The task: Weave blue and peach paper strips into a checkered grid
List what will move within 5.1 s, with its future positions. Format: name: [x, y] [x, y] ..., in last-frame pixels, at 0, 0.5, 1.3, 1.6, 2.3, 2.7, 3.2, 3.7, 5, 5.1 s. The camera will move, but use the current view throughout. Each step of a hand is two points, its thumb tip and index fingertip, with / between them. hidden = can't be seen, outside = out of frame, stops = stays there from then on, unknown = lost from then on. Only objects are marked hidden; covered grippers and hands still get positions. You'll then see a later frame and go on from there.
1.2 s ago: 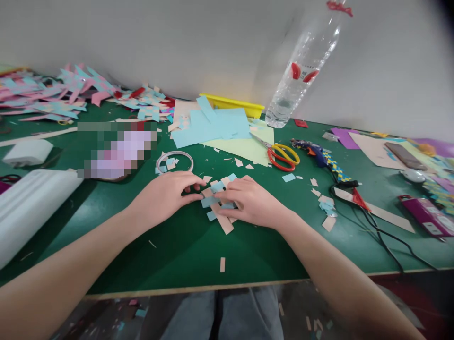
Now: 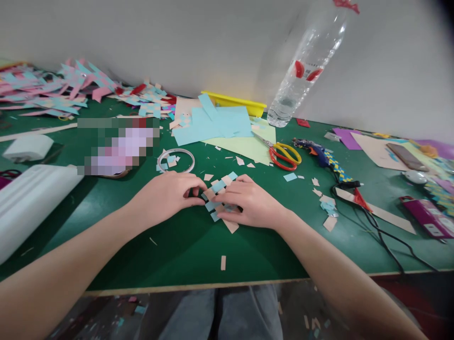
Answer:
blue and peach woven paper grid: [223, 200] [227, 199] [231, 198] [233, 196] [229, 196] [228, 195] [228, 196] [222, 196] [223, 201] [223, 201]
left hand: [207, 198]/[204, 196] [215, 209]/[212, 203] [219, 208]/[220, 201] [219, 205]/[221, 202] [214, 203]/[219, 187] [218, 202]/[222, 188] [224, 206]/[233, 181] [217, 194]/[216, 171] [222, 214]/[235, 191] [222, 215]/[235, 192]
right hand: [219, 214]/[218, 207] [240, 181]/[242, 177] [240, 181]/[238, 181] [250, 175]/[245, 170] [243, 182]/[241, 179] [243, 180]/[241, 173] [243, 184]/[241, 180] [224, 197]/[224, 179] [239, 185]/[230, 181] [239, 187]/[228, 182]

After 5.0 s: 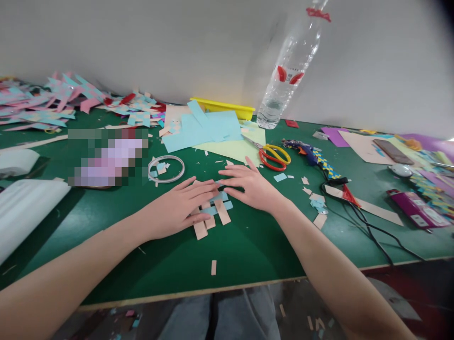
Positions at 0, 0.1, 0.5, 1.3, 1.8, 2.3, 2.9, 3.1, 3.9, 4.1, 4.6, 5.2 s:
left hand: [211, 218]/[223, 194] [211, 219]/[223, 196] [210, 219]/[220, 197] [210, 223]/[221, 207] [209, 225]/[221, 207] [207, 226]/[222, 206] [206, 229]/[221, 207] [207, 229]/[224, 205] [208, 239]/[227, 216] [208, 244]/[227, 221] [206, 242]/[223, 220] [206, 241]/[224, 217]
right hand: [227, 188]/[219, 185] [227, 190]/[217, 186] [232, 189]/[216, 187] [224, 200]/[220, 193] [223, 196]/[219, 194] [228, 194]/[224, 192] [224, 211]/[223, 209] [225, 207]/[225, 207] [226, 210]/[230, 210] [224, 211]/[230, 211] [227, 208]/[231, 211] [232, 207]/[239, 211]

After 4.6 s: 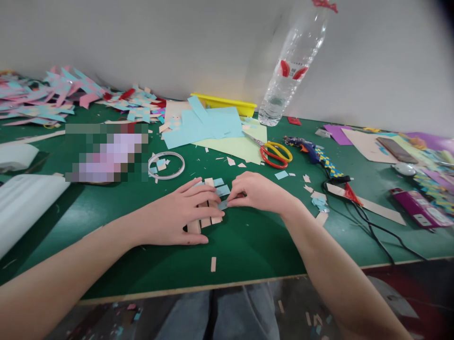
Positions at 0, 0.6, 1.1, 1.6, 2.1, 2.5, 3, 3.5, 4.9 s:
left hand: [205, 239]/[223, 218] [206, 238]/[224, 214] [198, 225]/[202, 166] [195, 223]/[202, 170] [199, 219]/[206, 174] [211, 223]/[214, 179] [210, 218]/[213, 173] [210, 218]/[214, 173] [195, 203]/[191, 184]
right hand: [227, 205]/[231, 208] [232, 205]/[239, 208] [209, 216]/[206, 178] [210, 223]/[204, 185] [216, 221]/[207, 184] [221, 219]/[209, 191] [221, 217]/[211, 193] [220, 219]/[210, 195] [222, 206]/[214, 196]

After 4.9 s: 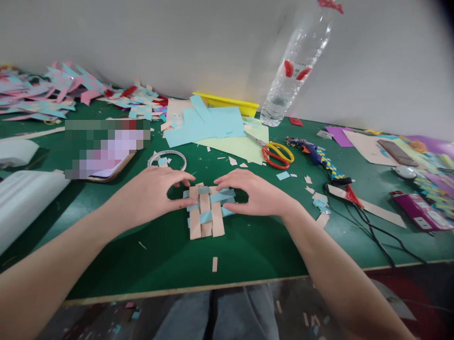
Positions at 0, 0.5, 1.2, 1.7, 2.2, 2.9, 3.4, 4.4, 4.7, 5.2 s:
left hand: [198, 202]/[193, 183] [204, 207]/[202, 190] [208, 204]/[220, 196] [216, 227]/[228, 191] [217, 231]/[229, 195] [218, 232]/[226, 196] [217, 232]/[227, 194] [217, 232]/[227, 189] [217, 232]/[227, 190] [206, 199]/[212, 186]
right hand: [225, 206]/[217, 195] [216, 217]/[212, 204] [234, 218]/[238, 201] [235, 215]/[239, 199] [233, 214]/[230, 190] [232, 214]/[228, 192] [229, 213]/[227, 192] [227, 211]/[228, 191] [234, 206]/[234, 189] [232, 210]/[235, 197]

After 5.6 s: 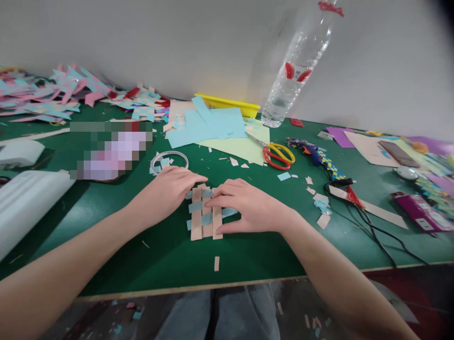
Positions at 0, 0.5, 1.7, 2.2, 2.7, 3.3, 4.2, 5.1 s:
blue and peach woven paper grid: [208, 212] [206, 211] [218, 198] stops
left hand: [194, 183]/[205, 183] [200, 186]/[205, 187] [206, 187]/[205, 171] [200, 184]/[203, 182] [205, 188]/[207, 180] [216, 213]/[212, 172] [215, 214]/[212, 163] [215, 215]/[213, 168]
right hand: [216, 237]/[207, 214] [205, 252]/[193, 225] [231, 180]/[233, 185] [230, 180]/[242, 189] [224, 190]/[226, 190] [226, 215]/[222, 175] [227, 216]/[220, 177] [228, 217]/[224, 187]

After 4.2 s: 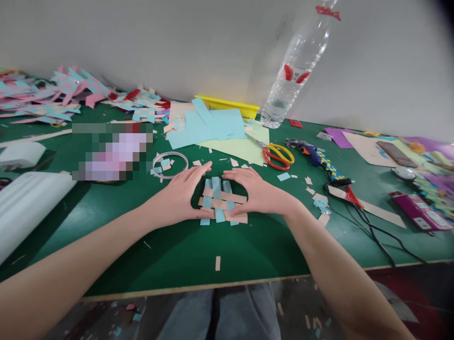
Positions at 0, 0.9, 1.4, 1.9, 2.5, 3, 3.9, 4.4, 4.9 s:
blue and peach woven paper grid: [221, 201] [220, 201] [221, 201] [221, 201] [219, 188] [216, 179] [213, 176] [215, 177] [217, 175]
left hand: [216, 214]/[212, 164] [216, 215]/[213, 169] [216, 214]/[215, 165] [209, 193]/[221, 171] [203, 183]/[208, 159] [196, 176]/[194, 147] [195, 170]/[199, 176] [199, 172]/[203, 178] [199, 174]/[202, 175]
right hand: [227, 216]/[220, 178] [228, 217]/[224, 188] [228, 218]/[226, 192] [228, 217]/[222, 176] [229, 194]/[229, 185] [225, 184]/[226, 181] [227, 178]/[225, 172] stops

